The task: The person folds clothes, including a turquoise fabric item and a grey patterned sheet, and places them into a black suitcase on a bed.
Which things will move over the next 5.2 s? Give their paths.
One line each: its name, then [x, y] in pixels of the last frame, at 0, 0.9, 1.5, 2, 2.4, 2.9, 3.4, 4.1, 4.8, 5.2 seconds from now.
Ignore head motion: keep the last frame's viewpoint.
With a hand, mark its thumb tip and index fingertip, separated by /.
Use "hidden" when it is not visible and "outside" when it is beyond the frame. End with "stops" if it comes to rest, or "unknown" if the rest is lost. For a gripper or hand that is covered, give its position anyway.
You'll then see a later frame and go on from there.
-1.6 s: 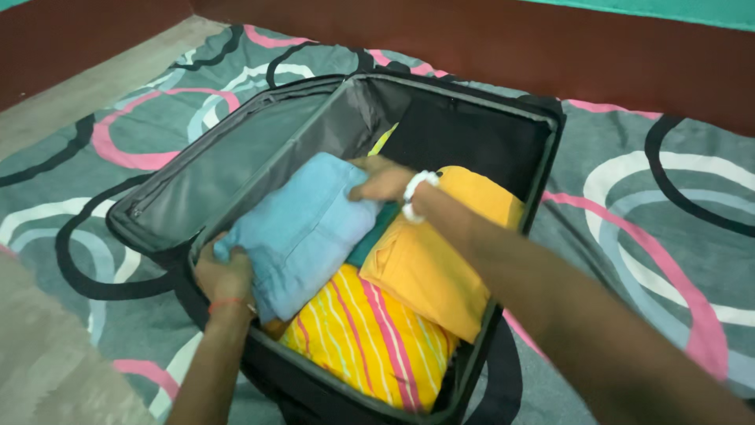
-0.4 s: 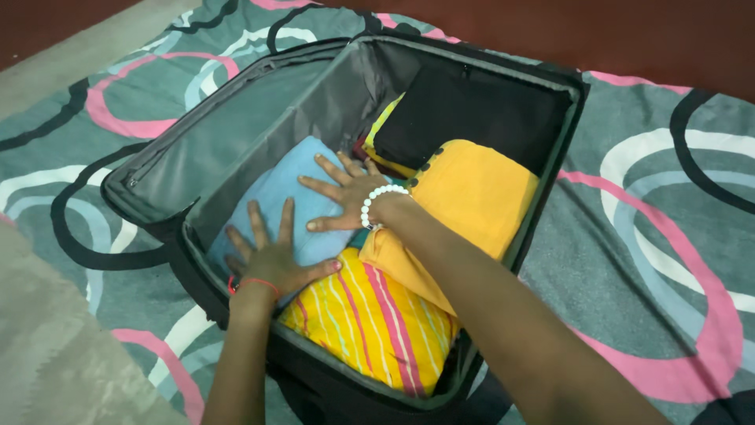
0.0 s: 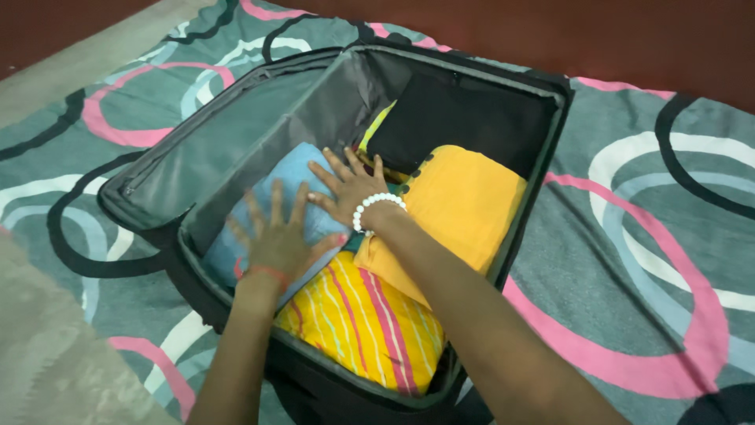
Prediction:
light blue folded garment: [274, 215] [257, 258] [257, 258] hidden hidden hidden hidden hidden hidden hidden
left hand: [343, 243]/[299, 187] [348, 199]/[319, 176] outside/[735, 403] outside/[693, 387] outside/[697, 386] outside/[695, 387] outside/[731, 397] unknown
right hand: [312, 203]/[307, 166] [412, 226]/[405, 195] outside/[726, 393] outside/[699, 385] outside/[701, 384] outside/[703, 385] outside unknown

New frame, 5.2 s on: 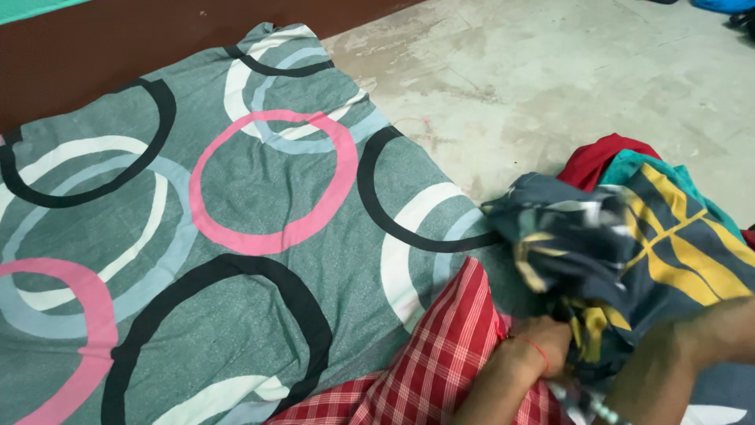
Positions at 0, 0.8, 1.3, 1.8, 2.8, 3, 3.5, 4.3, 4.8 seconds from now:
dark grey leaf-patterned sheet: [613, 266] [468, 193] [436, 213] stops
turquoise patterned garment: [667, 179] [667, 179] [641, 265] [375, 259] [40, 164] [31, 309] [99, 320] [73, 324] outside
left hand: [561, 364]/[558, 346] [473, 228]/[459, 213] [515, 246]/[511, 245] [520, 264]/[507, 249] outside [205, 339]/[197, 324] [145, 352]/[115, 360] [55, 346]/[80, 344] [178, 368]/[91, 328]
right hand: [751, 278]/outside [581, 233]/[619, 232] [632, 280]/[641, 269] [505, 213]/[494, 203] [301, 223]/[338, 169] [281, 272]/[285, 254] [267, 302]/[274, 265] [274, 226]/[273, 218] outside

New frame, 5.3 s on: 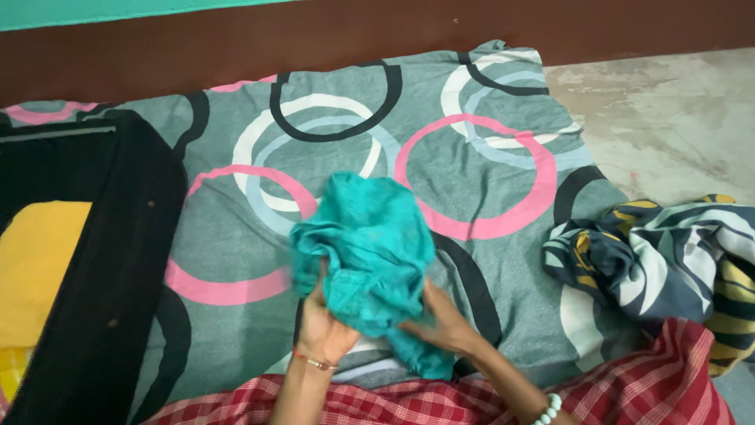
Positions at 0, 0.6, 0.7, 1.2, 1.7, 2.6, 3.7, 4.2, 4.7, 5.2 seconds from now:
turquoise patterned garment: [368, 257] [354, 252] [360, 253] [380, 262] [404, 289] [383, 181] [383, 270] [382, 273] [416, 238] [397, 258]
left hand: [322, 265]/[351, 259] [251, 254]/[250, 245] [294, 263]/[280, 256] [385, 308]/[340, 261] [326, 276]/[313, 267] [279, 116]/[210, 70] [335, 292]/[319, 291] [331, 268]/[358, 268] [222, 244]/[232, 227] [334, 289]/[334, 264]
right hand: [400, 325]/[408, 268] [509, 252]/[499, 233] [490, 260]/[489, 227] [461, 321]/[443, 292] [434, 275]/[444, 250] [492, 234]/[471, 232] [460, 260]/[436, 275] [477, 336]/[461, 308] [555, 214]/[528, 206] [495, 294]/[476, 278]

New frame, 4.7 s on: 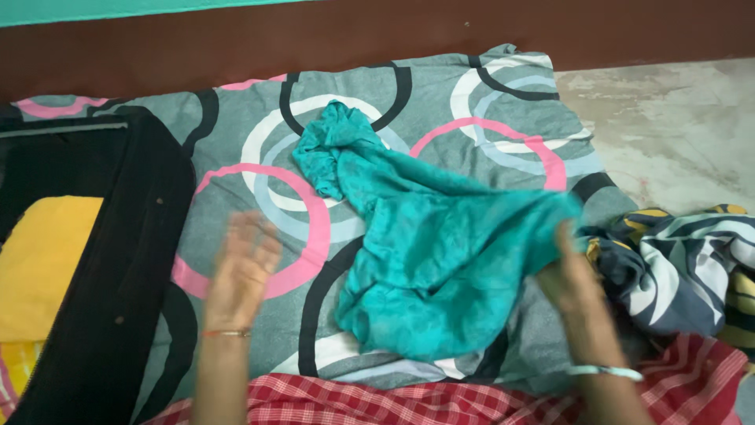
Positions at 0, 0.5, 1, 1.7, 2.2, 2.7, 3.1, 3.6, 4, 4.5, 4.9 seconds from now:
turquoise patterned garment: [425, 242] [405, 262] [400, 252] [405, 255] [405, 259] [406, 277] [384, 223] [392, 212] [389, 232] [390, 214] [389, 218]
left hand: [233, 243]/[243, 227] [343, 291]/[342, 265] [307, 262]/[316, 248] [356, 307]/[360, 302] [369, 344]/[357, 346] [285, 245]/[301, 252] [328, 274]/[314, 279] [239, 239]/[253, 253] [300, 268]/[286, 281] [224, 240]/[252, 256] [221, 249]/[260, 236]
right hand: [566, 220]/[539, 212] [504, 300]/[484, 283] [523, 249]/[498, 250] [461, 321]/[450, 305] [478, 360]/[502, 334] [519, 234]/[501, 227] [445, 283]/[461, 289] [584, 223]/[554, 210] [514, 249]/[497, 253] [594, 225]/[560, 224] [609, 232]/[566, 222]

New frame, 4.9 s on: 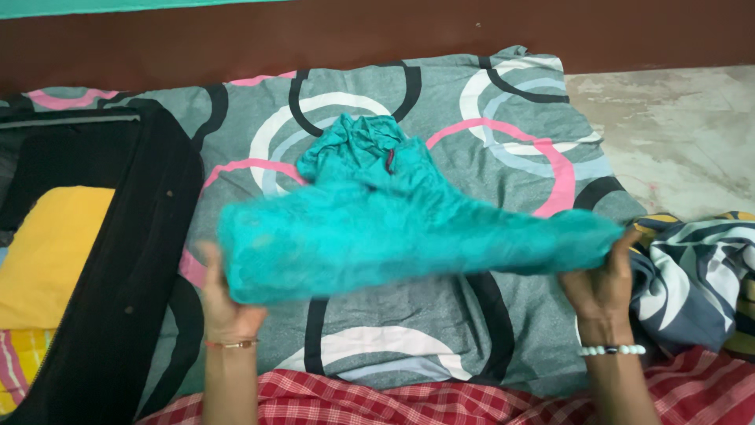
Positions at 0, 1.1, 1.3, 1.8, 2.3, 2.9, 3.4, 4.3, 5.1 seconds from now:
turquoise patterned garment: [395, 218] [401, 241] [399, 246] [398, 235] [408, 240] [403, 234] [411, 312] [411, 205] [413, 235]
left hand: [224, 247]/[263, 234] [384, 330]/[392, 317] [355, 293]/[368, 286] [332, 276]/[338, 264] [258, 252]/[287, 244] [274, 259]/[283, 246] [315, 345]/[343, 304] [252, 263]/[252, 271] [314, 330]/[290, 312]
right hand: [619, 237]/[575, 226] [489, 265]/[478, 278] [496, 260]/[481, 271] [450, 325]/[468, 307] [572, 243]/[548, 236] [555, 237]/[532, 238] [503, 301]/[482, 298] [560, 226]/[563, 257] [459, 328]/[476, 308]

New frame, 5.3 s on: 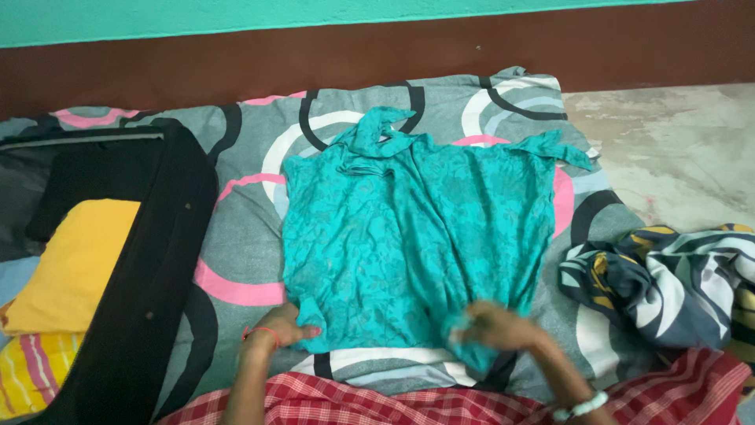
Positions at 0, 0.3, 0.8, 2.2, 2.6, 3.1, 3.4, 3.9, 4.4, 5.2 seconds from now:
turquoise patterned garment: [416, 242] [441, 227] [435, 210] [437, 212] [418, 281] [425, 307] [411, 261] [408, 265] [412, 266] [382, 205]
left hand: [317, 330]/[296, 315] [314, 302]/[303, 313] [239, 250]/[244, 250] [202, 250]/[182, 240] [125, 286]/[136, 275] [294, 295]/[275, 290] [403, 295]/[397, 278] [417, 294]/[411, 253] [415, 287]/[409, 275] [231, 178]/[216, 183]
right hand: [462, 335]/[460, 321] [615, 262]/[601, 266] [586, 249]/[570, 247] [643, 263]/[623, 250] [714, 303]/[690, 290] [521, 279]/[510, 275] [431, 275]/[424, 282] [423, 283]/[422, 259] [409, 317]/[428, 308] [529, 206]/[532, 191]

